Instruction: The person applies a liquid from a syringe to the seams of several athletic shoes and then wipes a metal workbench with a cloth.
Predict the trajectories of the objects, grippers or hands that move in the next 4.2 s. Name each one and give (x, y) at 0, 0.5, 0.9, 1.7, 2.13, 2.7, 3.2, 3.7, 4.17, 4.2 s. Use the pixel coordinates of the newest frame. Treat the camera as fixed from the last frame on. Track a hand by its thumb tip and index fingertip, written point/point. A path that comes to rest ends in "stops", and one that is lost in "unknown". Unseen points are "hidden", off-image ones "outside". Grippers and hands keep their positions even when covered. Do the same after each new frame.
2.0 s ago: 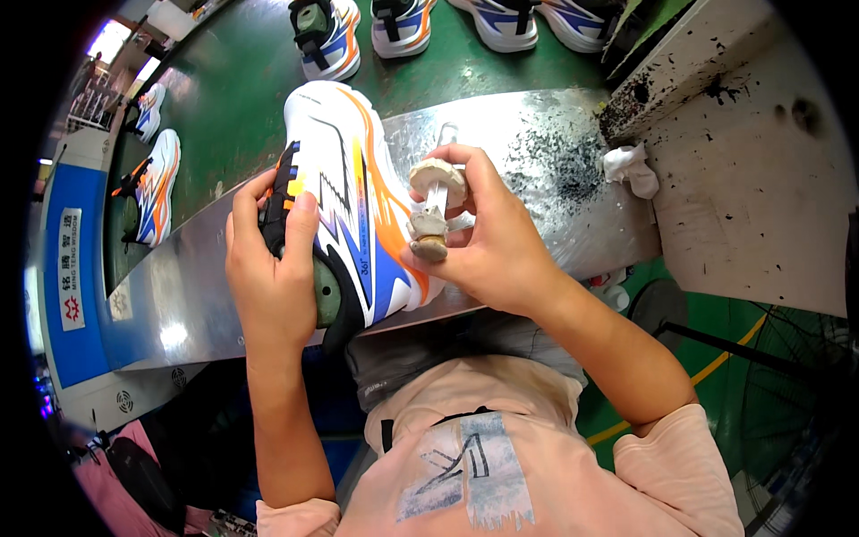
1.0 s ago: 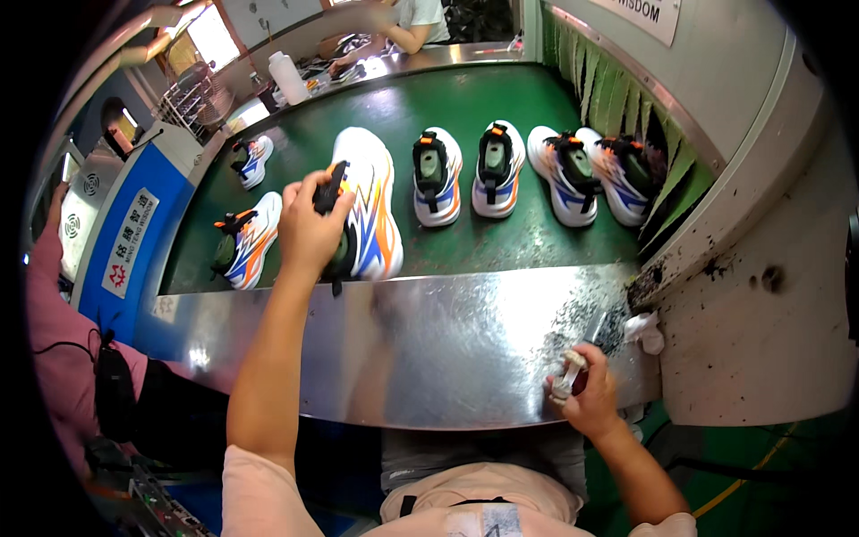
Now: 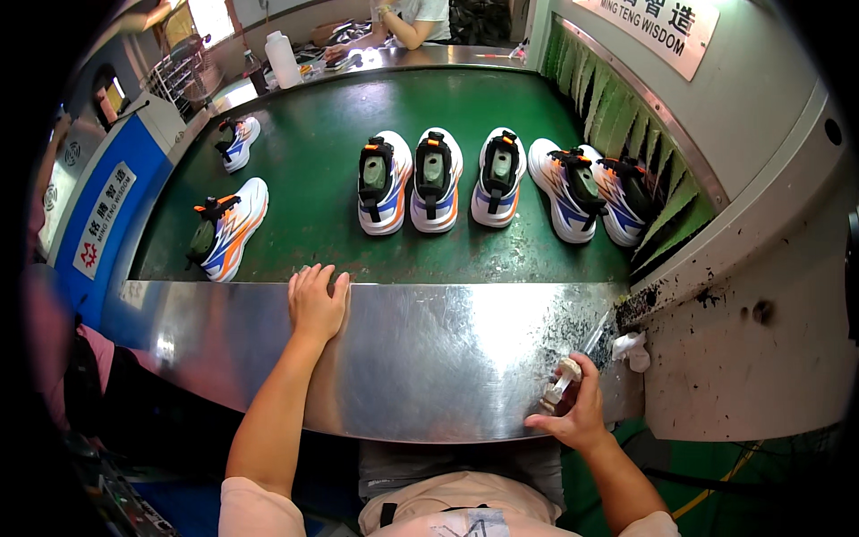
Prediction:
white sneaker with orange and blue trim: (231, 230) (231, 230) (231, 230) (237, 228) (250, 251) (372, 360) (420, 403) (415, 405) (355, 412) (351, 412)
clear syringe with taped grips: (570, 368) (590, 388) (576, 369) (592, 368) (585, 370) (564, 415) (578, 399) (585, 394) (533, 385) (511, 381)
left hand: (344, 278)/(329, 269) (341, 277)/(327, 273) (340, 277)/(326, 271) (219, 239)/(210, 237) (229, 260)/(224, 251) (325, 388)/(311, 299) (366, 435)/(392, 413) (370, 434)/(389, 420) (394, 467)/(402, 457) (395, 469)/(403, 459)
right hand: (524, 419)/(571, 358) (605, 413)/(586, 367) (534, 408)/(578, 354) (549, 402)/(597, 355) (542, 403)/(586, 356) (536, 453)/(564, 391) (552, 443)/(575, 383) (561, 435)/(584, 376) (661, 396)/(515, 356) (665, 377)/(487, 350)

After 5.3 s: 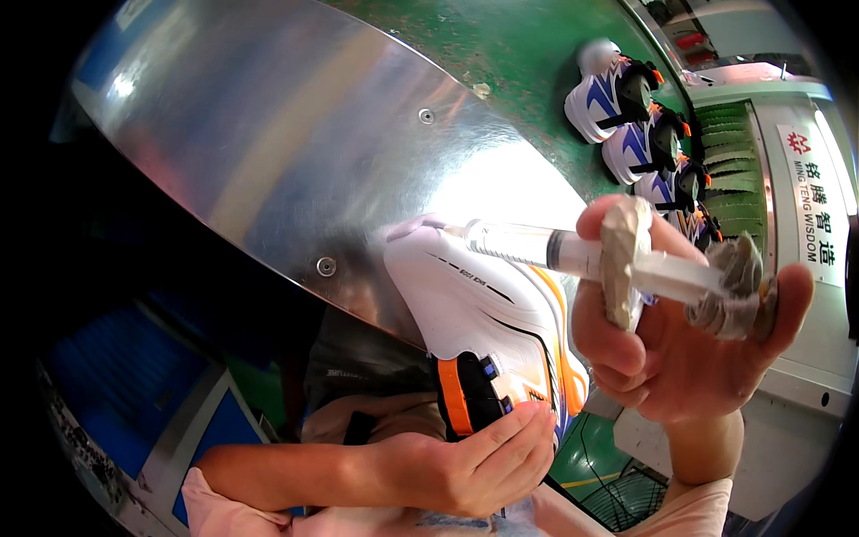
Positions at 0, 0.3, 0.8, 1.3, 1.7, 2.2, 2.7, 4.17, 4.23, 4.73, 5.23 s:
white sneaker with orange and blue trim: (494, 329) (485, 331) (495, 351) (532, 366) (553, 364) (562, 351) (584, 378) (497, 383) (492, 381) (496, 395) (508, 395)
clear syringe with taped grips: (604, 263) (653, 351) (618, 447) (614, 446) (613, 430) (609, 427) (627, 422) (633, 405) (631, 405) (641, 443) (630, 457)
left hand: (522, 459)/(530, 439) (515, 456)/(524, 439) (498, 450)/(509, 439) (502, 418)/(537, 425) (525, 405)/(554, 399) (527, 379)/(588, 354) (566, 395)/(625, 328) (498, 438)/(520, 437) (494, 442)/(517, 441) (461, 442)/(481, 454) (467, 442)/(490, 427)
right hand: (817, 259)/(588, 222) (786, 390)/(626, 317) (699, 489)/(588, 425) (678, 476)/(601, 430) (669, 453)/(592, 415) (647, 453)/(582, 408) (649, 452)/(601, 398) (733, 395)/(583, 375) (730, 407)/(587, 379) (710, 464)/(607, 425) (681, 480)/(612, 444)

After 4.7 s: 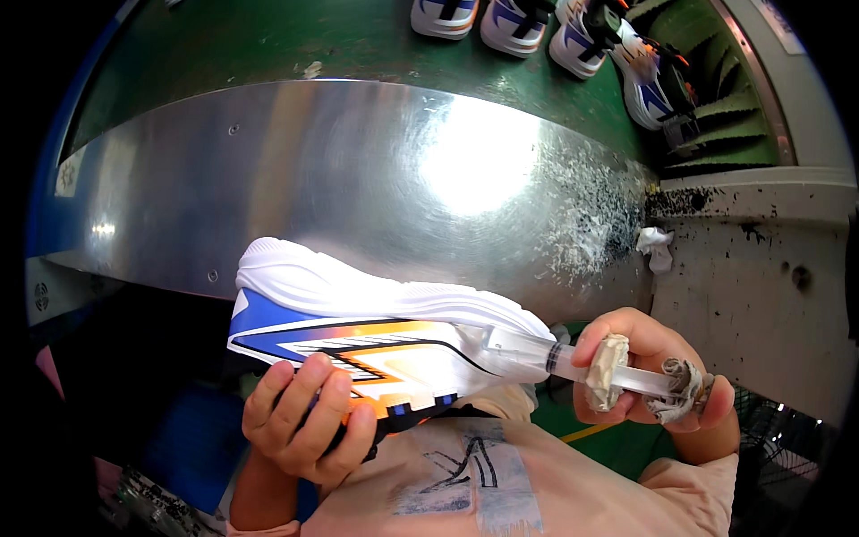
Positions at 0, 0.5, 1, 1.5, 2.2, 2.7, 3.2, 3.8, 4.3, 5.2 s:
white sneaker with orange and blue trim: (378, 338) (375, 332) (381, 305) (414, 265) (402, 225) (411, 263) (405, 267) (418, 270) (418, 269) (393, 261)
clear syringe with taped grips: (591, 368) (635, 381) (629, 386) (605, 360) (689, 312) (596, 292) (549, 306) (608, 301) (630, 301) (651, 269)
left hand: (362, 399)/(359, 408) (355, 397)/(330, 374) (364, 366)/(347, 330) (386, 297)/(395, 196) (404, 219)/(400, 131) (408, 294)/(386, 216) (380, 303)/(374, 220) (412, 322)/(394, 257) (414, 321)/(392, 250) (387, 297)/(347, 220)
right hand: (745, 395)/(550, 344) (735, 399)/(606, 366) (707, 434)/(595, 367) (657, 457)/(586, 345) (717, 370)/(675, 285) (560, 366)/(590, 271) (498, 366)/(568, 293) (586, 365)/(604, 279) (687, 334)/(616, 279) (660, 327)/(636, 245)

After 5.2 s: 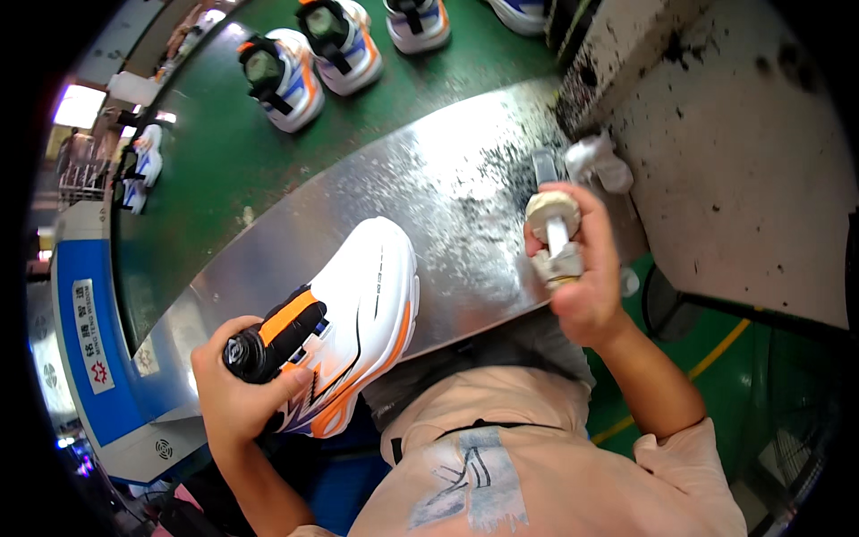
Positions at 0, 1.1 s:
white sneaker with orange and blue trim: (338, 330) (251, 114)
clear syringe with taped grips: (552, 215) (515, 225)
left hand: (301, 373)/(267, 334) (231, 219)/(223, 219)
right hand: (567, 299)/(543, 187) (487, 302)/(507, 214)

